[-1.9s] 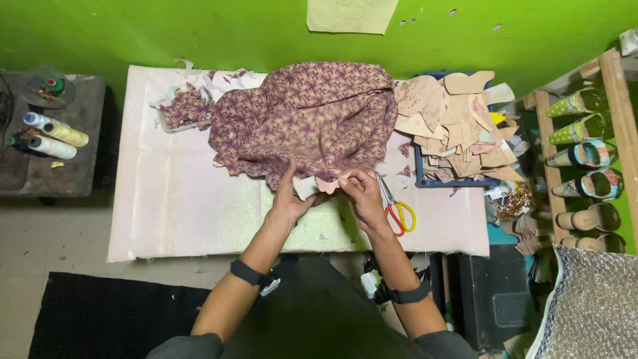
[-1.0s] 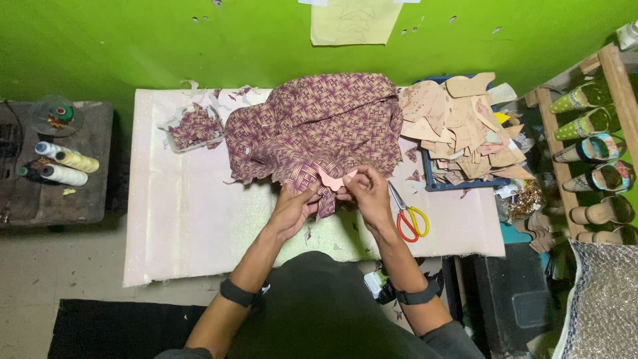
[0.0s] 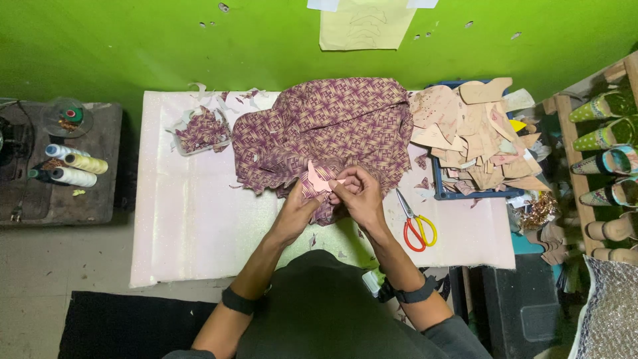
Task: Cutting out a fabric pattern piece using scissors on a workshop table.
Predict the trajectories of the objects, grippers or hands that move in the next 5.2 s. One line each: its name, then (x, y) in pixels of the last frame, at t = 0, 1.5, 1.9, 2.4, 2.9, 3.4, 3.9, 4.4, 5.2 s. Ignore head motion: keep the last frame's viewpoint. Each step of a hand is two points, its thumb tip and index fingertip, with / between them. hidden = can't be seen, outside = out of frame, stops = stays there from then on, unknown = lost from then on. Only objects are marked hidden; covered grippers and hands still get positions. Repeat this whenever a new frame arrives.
left hand: (322, 197)/(323, 175) (307, 177)/(317, 173) (315, 180)/(305, 161) (319, 182)/(309, 165) (314, 183)/(308, 173) (315, 184)/(309, 169) (313, 184)/(308, 168) (310, 182)/(306, 167) (307, 175)/(307, 165)

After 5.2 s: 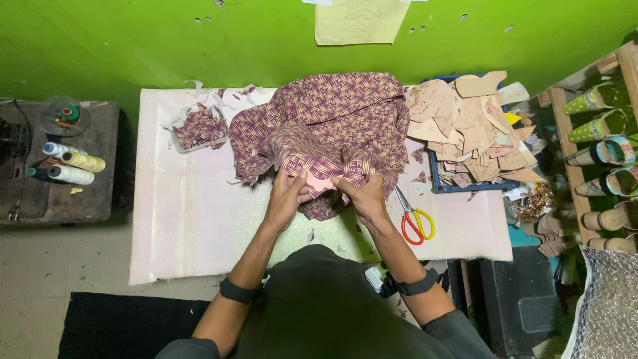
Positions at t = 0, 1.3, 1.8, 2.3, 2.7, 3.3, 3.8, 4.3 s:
purple and beige patterned fabric: (322, 131) (359, 127) (352, 128) (338, 132) (334, 137) stops
small pink pattern template: (318, 183) (327, 186) (315, 180) (313, 178) (314, 180) (303, 186) stops
scissors with red and yellow handles: (410, 211) (408, 208) (401, 217) (370, 241) (332, 253) (322, 236) (318, 234) (315, 240)
left hand: (305, 171)/(305, 161) (327, 184)/(317, 159) (316, 178)/(304, 155) (315, 178)/(301, 150) (314, 181)/(301, 154) (305, 188)/(284, 160) (309, 194)/(286, 162) (304, 191)/(286, 162)
right hand: (333, 180)/(340, 179) (409, 227)/(416, 220) (397, 240)/(410, 234) (357, 272)/(353, 264) (369, 262)/(312, 278) (339, 260)/(299, 246) (324, 258)/(295, 247) (325, 258)/(293, 256)

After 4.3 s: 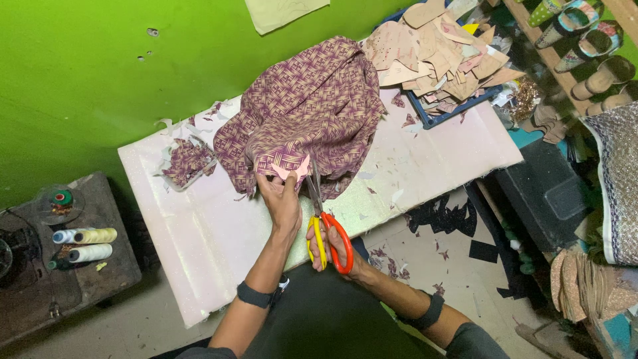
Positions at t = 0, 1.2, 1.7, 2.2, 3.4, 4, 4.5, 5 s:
scissors with red and yellow handles: (320, 213) (320, 211) (321, 211) (323, 212) (318, 206) (331, 208) (340, 201) (342, 180)
left hand: (295, 175)/(268, 156) (295, 179)/(267, 162) (300, 179)/(267, 163) (293, 176)/(272, 161) (292, 183)/(267, 164) (290, 179)/(269, 151) (286, 176)/(277, 140) (289, 170)/(275, 131)
right hand: (336, 226)/(309, 237) (330, 222)/(311, 234) (327, 223)/(314, 237) (333, 222)/(317, 238) (329, 215)/(308, 228) (344, 219)/(330, 233) (366, 208)/(341, 223) (373, 182)/(349, 200)

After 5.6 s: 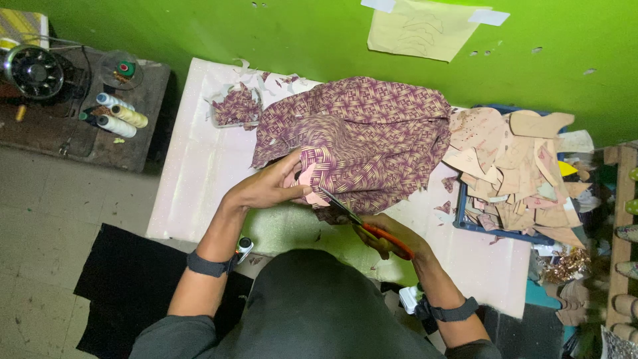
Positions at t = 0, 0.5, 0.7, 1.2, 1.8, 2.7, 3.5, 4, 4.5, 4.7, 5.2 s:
purple and beige patterned fabric: (355, 145) (363, 139) (364, 140) (361, 143) (351, 147) (335, 153) (331, 150) (328, 153) (340, 155) (350, 157) (361, 200)
small pink pattern template: (307, 189) (317, 189) (317, 188) (321, 194) (321, 195) (311, 205) (310, 213) (299, 223) (295, 234) (296, 230) (314, 201)
scissors with red and yellow handles: (357, 219) (358, 215) (357, 216) (353, 216) (345, 218) (322, 226) (313, 234) (321, 247) (331, 250) (352, 237) (392, 203)
left hand: (310, 191)/(323, 147) (318, 194)/(329, 150) (318, 193)/(329, 148) (321, 196)/(329, 149) (320, 200)/(317, 153) (310, 211)/(306, 162) (301, 223)/(306, 167) (287, 228)/(308, 174) (285, 236)/(329, 193) (289, 232)/(332, 198) (312, 202)/(288, 136)
right hand: (374, 241)/(368, 240) (377, 239)/(362, 233) (360, 233)/(363, 231) (361, 244)/(355, 232) (358, 246)/(346, 233) (334, 258)/(317, 241) (329, 262)/(301, 252) (339, 277)/(314, 264) (354, 286)/(329, 262) (365, 264)/(362, 254) (367, 225)/(377, 217)

